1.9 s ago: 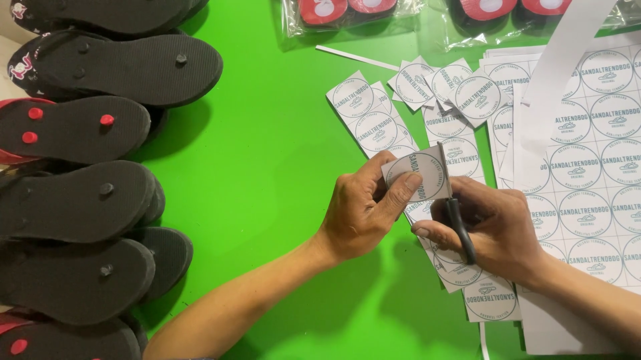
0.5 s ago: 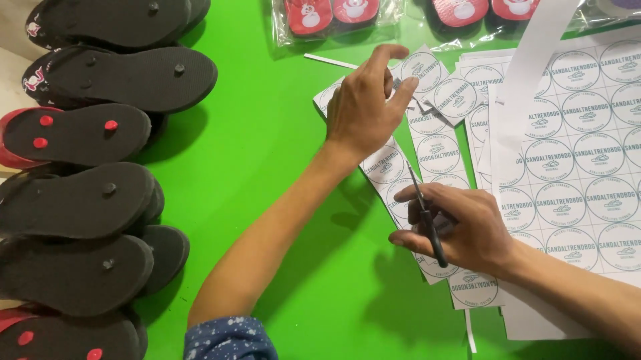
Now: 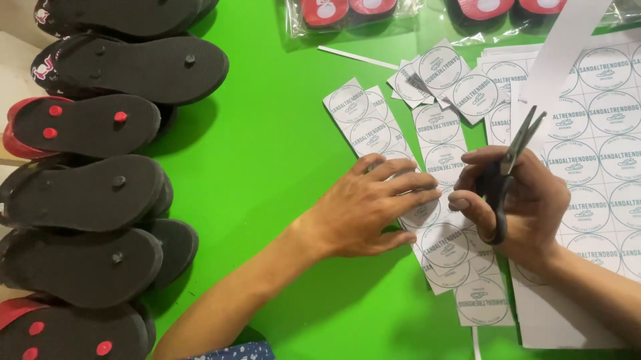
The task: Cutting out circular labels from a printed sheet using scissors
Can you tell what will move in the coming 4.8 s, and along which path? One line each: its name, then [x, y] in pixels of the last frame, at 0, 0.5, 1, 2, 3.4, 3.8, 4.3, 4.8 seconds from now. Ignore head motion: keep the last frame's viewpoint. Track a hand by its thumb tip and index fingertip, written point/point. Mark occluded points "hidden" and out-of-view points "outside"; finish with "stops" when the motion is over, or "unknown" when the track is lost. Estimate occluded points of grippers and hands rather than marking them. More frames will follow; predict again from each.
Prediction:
black-handled scissors: [506, 172] [498, 170] [528, 144] [510, 152] [437, 214] stops
printed label strip: [397, 180] [401, 186] [383, 195] [374, 169] [365, 160] stops
printed label strip: [409, 165] [412, 190] [399, 204] [383, 204] stops
printed label strip: [455, 205] [445, 222] [444, 215] stops
left hand: [415, 240]/[441, 191] [426, 236]/[435, 188] [419, 195]/[410, 190] [385, 150]/[375, 158] stops
right hand: [452, 197]/[473, 162] [447, 192]/[466, 160] [480, 155]/[489, 137] [463, 174]/[474, 147] [412, 255]/[411, 216] [412, 256]/[410, 216] [413, 254]/[411, 216] [410, 248]/[409, 214]

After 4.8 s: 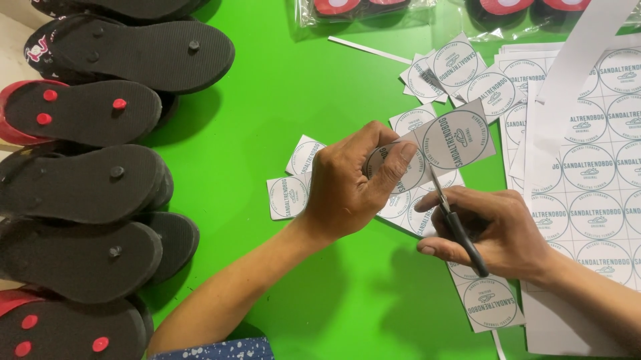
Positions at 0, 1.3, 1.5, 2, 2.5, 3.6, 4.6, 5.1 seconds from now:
printed label strip: [396, 165] [399, 171] [399, 172] [398, 173] [399, 178] [399, 182] stops
square paper label: hidden hidden hidden hidden hidden hidden [474, 161] [467, 74]
left hand: [408, 150]/[394, 160] [418, 161]/[404, 169] [420, 162]/[406, 170] [417, 161]/[405, 170] [422, 166]/[410, 174] [427, 170]/[415, 177] [429, 177]/[418, 181] [431, 177]/[417, 178]
right hand: [421, 252]/[421, 216] [422, 255]/[420, 214] [422, 255]/[421, 212] [423, 248]/[422, 214] [422, 250]/[448, 238] [422, 246]/[448, 236] [422, 246]/[462, 236] [422, 240]/[448, 235]

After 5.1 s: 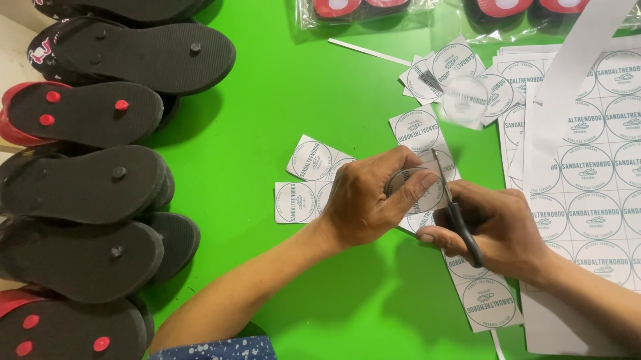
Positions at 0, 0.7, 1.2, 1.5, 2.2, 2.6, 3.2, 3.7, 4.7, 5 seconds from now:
black-handled scissors: [453, 207] [504, 168] [448, 217] stops
printed label strip: [399, 186] [402, 163] [399, 156] [400, 164] [401, 167] [401, 166] [401, 166] [402, 167] stops
left hand: [429, 176]/[416, 177] [401, 152]/[390, 163] [394, 143]/[388, 158] [404, 150]/[394, 160] [406, 152]/[397, 161] [407, 152]/[396, 162] [407, 152]/[398, 163] [407, 153]/[398, 162] [409, 156]/[401, 164] [410, 157]/[402, 165]
right hand: [421, 239]/[447, 234] [458, 189]/[475, 161] [421, 257]/[420, 216] [421, 261]/[420, 218] [425, 266]/[420, 220] [425, 265]/[420, 219] [426, 267]/[420, 219] [427, 267]/[421, 221] [422, 261]/[420, 216] [421, 257]/[420, 217]

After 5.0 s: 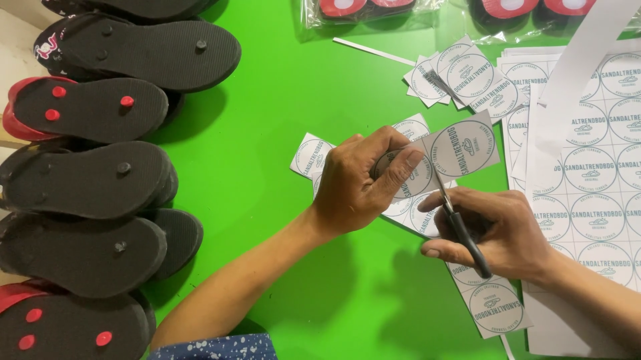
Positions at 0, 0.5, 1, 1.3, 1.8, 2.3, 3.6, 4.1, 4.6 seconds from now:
black-handled scissors: [454, 215] [453, 213] [453, 212] [454, 213] [454, 211] [454, 212] [454, 209] [491, 180] [468, 206]
printed label strip: [408, 170] [408, 171] [409, 175] [410, 179] [411, 180] [410, 184] [409, 185] [422, 181] [408, 129]
square paper label: hidden hidden hidden hidden hidden [469, 161] [464, 149] [468, 77] [468, 77]
left hand: [415, 155]/[406, 164] [419, 158]/[407, 165] [421, 161]/[409, 167] [424, 166]/[413, 171] [426, 166]/[414, 172] [428, 171]/[417, 176] [428, 171]/[418, 177] [434, 179]/[421, 168] [376, 128]/[374, 141]
right hand: [424, 256]/[423, 216] [423, 251]/[423, 213] [425, 249]/[424, 214] [422, 250]/[448, 236] [424, 248]/[445, 235] [422, 248]/[462, 235] [421, 243]/[448, 236] [448, 207]/[458, 180] [429, 237]/[432, 196]

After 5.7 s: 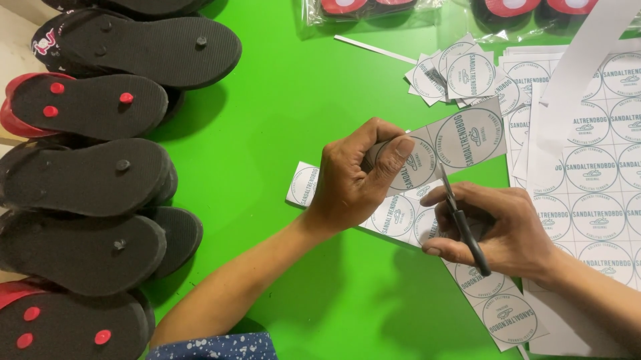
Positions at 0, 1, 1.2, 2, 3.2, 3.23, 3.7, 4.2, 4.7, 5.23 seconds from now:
printed label strip: [426, 152] [425, 152] [425, 151] [429, 157] [431, 167] [431, 167] [431, 171] [428, 179] stops
left hand: [409, 148]/[404, 158] [407, 149]/[402, 159] [408, 148]/[402, 158] [415, 155]/[406, 162] [422, 163]/[415, 165] [422, 162]/[415, 165] [425, 165]/[418, 167] [429, 168]/[420, 171] stops
right hand: [425, 252]/[428, 206] [425, 252]/[429, 207] [425, 249]/[428, 207] [424, 246]/[428, 205] [425, 239]/[447, 227] [425, 240]/[447, 227] [424, 242]/[448, 228] [426, 240]/[451, 225] [424, 237]/[449, 229] [426, 235]/[443, 219]

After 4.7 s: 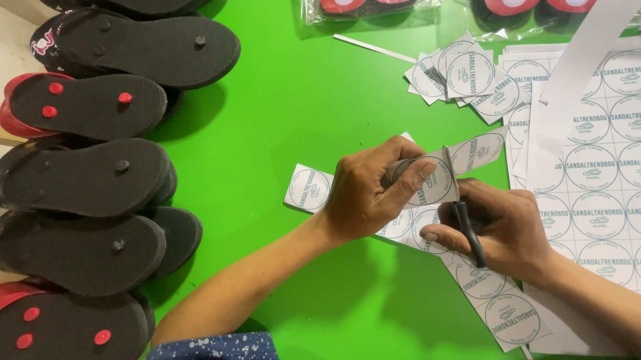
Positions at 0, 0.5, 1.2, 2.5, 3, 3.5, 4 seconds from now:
black-handled scissors: [459, 206] [460, 206] [536, 157] [459, 214] [460, 213] stops
printed label strip: [428, 178] [425, 181] [438, 161] [445, 144] [446, 143] [445, 141] [450, 147]
square paper label: [478, 152] [486, 156] [463, 182] stops
left hand: [428, 168]/[421, 170] [431, 169]/[421, 172] [415, 158]/[407, 134] [417, 164]/[408, 177] [419, 166]/[412, 174] [417, 164]/[408, 176] [422, 168]/[410, 184]
right hand: [424, 236]/[449, 229] [425, 235]/[443, 218] [481, 169]/[501, 154] [424, 248]/[428, 208] [424, 249]/[428, 208] [425, 244]/[429, 208] [423, 241]/[429, 204]

